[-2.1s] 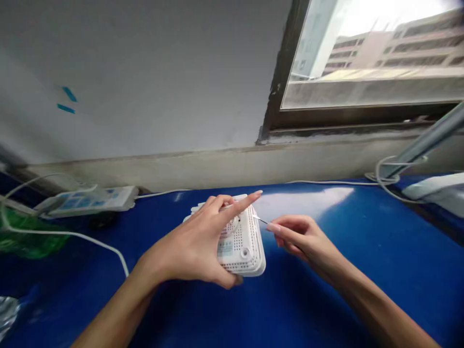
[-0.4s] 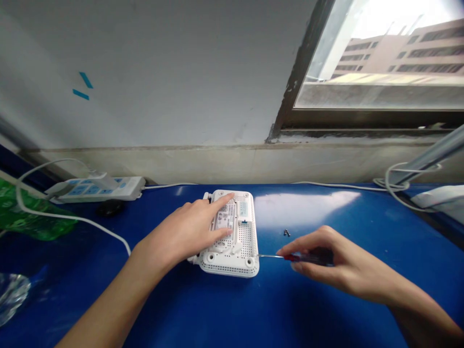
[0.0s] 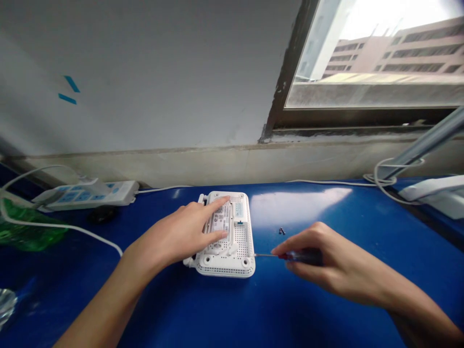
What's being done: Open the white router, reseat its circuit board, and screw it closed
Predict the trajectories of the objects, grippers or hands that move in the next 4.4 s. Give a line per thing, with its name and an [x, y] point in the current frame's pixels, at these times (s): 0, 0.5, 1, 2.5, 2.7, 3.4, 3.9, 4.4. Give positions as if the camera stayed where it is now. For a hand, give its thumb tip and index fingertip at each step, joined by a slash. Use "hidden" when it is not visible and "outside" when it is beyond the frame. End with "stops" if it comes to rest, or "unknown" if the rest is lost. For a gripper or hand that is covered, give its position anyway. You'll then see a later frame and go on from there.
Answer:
white perforated router cover: [226, 234] [225, 234] [222, 238] [224, 234] [220, 236] [224, 239] [223, 238] [223, 200]
white router base with antennas: [223, 242] [219, 245] [220, 251] [228, 253] [223, 255] [225, 262] [212, 261] [212, 261]
screwdriver with clear and red handle: [290, 256] [277, 252] [260, 274] [277, 289] [286, 249] [276, 272] stops
left hand: [227, 231]/[228, 196] [225, 232]/[228, 197] [228, 226]/[226, 198] [221, 258]/[238, 195] [206, 261]/[236, 200] [210, 267]/[239, 211] [206, 268]/[231, 210] [207, 204]/[209, 198]
right hand: [289, 261]/[275, 254] [275, 255]/[279, 263] [263, 278]/[272, 289] [268, 289]/[272, 297] [272, 251]/[272, 242] [261, 254]/[251, 217] [253, 269]/[229, 210] [251, 202]/[237, 206]

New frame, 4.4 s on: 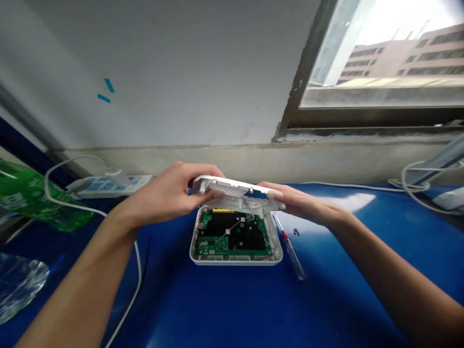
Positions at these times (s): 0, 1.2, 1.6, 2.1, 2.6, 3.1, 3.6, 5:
white perforated router cover: [238, 191] [207, 212] [208, 223] [209, 221] [213, 220] [212, 217] [209, 214] [195, 184]
left hand: [223, 193]/[224, 189] [204, 192]/[199, 181] [201, 205]/[210, 180] [211, 200]/[217, 183] [218, 195]/[216, 186] [219, 189]/[215, 183] [217, 185]/[213, 179] [197, 164]/[193, 153]
right hand: [266, 194]/[250, 200] [244, 209]/[244, 201] [235, 210]/[237, 203] [234, 207]/[236, 203] [239, 204]/[239, 203] [241, 203]/[242, 206] [239, 203]/[241, 207] [261, 213]/[257, 202]

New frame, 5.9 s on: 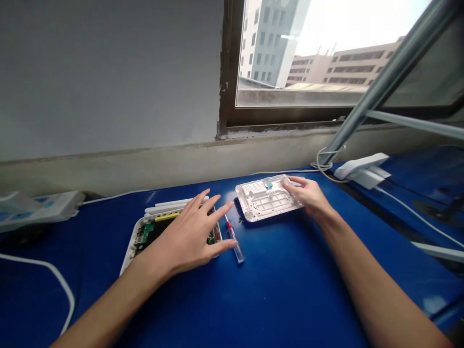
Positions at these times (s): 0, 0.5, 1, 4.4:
white router base with antennas: [167, 238] [167, 238] [175, 243] [169, 241]
green circuit board: [161, 234] [161, 234] [174, 237] [164, 237]
screwdriver with clear and red handle: [233, 236] [233, 236] [233, 236] [245, 222]
left hand: [237, 243]/[233, 202] [237, 255]/[235, 206] [168, 263]/[188, 208] [152, 263]/[186, 212]
right hand: [278, 182]/[281, 179] [280, 186]/[280, 180] [238, 208]/[231, 203] [248, 222]/[246, 224]

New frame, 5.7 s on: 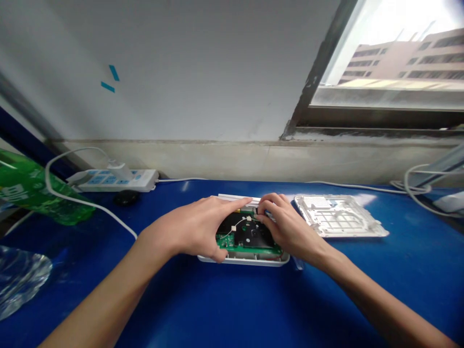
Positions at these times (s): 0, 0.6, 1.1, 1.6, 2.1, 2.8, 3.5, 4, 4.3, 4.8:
white router base with antennas: [244, 236] [246, 247] stops
green circuit board: [244, 231] [242, 230] [244, 219] [237, 218] [233, 219] [237, 221] [242, 217] [247, 238] [245, 241] [239, 238]
left hand: [226, 253]/[253, 200] [236, 230]/[242, 188] [225, 201]/[224, 193] [222, 211]/[221, 200] [218, 210]/[215, 200] [220, 211]/[218, 200] [220, 213]/[218, 205] [221, 238]/[230, 225] [212, 224]/[227, 213] [204, 216]/[215, 204]
right hand: [260, 213]/[260, 217] [269, 216]/[264, 215] [277, 208]/[272, 207] [276, 213]/[275, 199] [284, 211]/[279, 199] [284, 215]/[280, 207] [275, 231]/[279, 233] [274, 231]/[257, 224] [279, 224]/[258, 216] [281, 225]/[265, 204]

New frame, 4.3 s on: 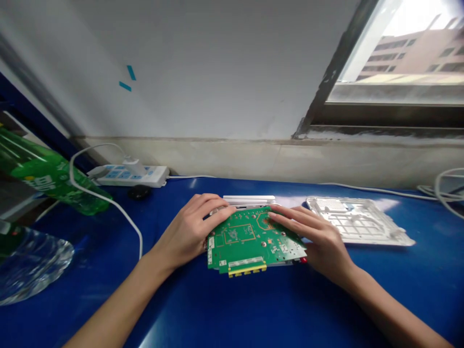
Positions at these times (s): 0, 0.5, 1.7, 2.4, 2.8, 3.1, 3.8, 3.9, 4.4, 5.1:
white router base with antennas: [250, 227] [250, 227] [250, 227] [250, 227] [250, 227] [250, 227] [250, 227] [250, 227] [250, 227] [255, 238]
green circuit board: [254, 240] [248, 237] [255, 231] [253, 230] [245, 229] [248, 232] [248, 233] [248, 232] [252, 238] [251, 234]
left hand: [221, 221]/[236, 211] [214, 213]/[224, 201] [219, 215]/[227, 209] [232, 209]/[228, 207] [226, 204]/[224, 205] [228, 205]/[227, 211] [227, 206]/[228, 213] [228, 206]/[229, 213] [219, 203]/[216, 203] [219, 216]/[223, 207]
right hand: [289, 225]/[268, 215] [292, 226]/[276, 204] [286, 225]/[271, 215] [283, 213]/[291, 229] [288, 216]/[285, 209] [279, 222]/[273, 214] [269, 213]/[267, 210] [269, 213]/[267, 211] [274, 214]/[271, 218] [272, 216]/[272, 220]

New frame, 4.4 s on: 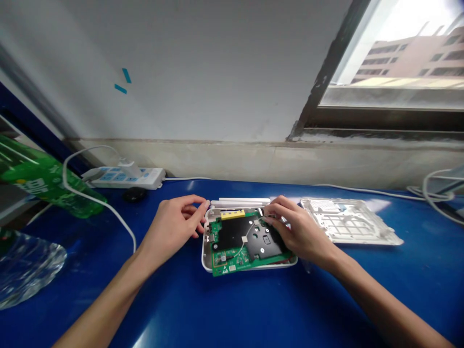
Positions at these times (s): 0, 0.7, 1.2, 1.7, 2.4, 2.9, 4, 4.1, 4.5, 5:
left hand: [213, 205]/[211, 205] [214, 218]/[218, 209] [219, 232]/[222, 210] [213, 234]/[224, 211] [211, 231]/[224, 207] [212, 229]/[224, 206] [225, 260]/[232, 211] stops

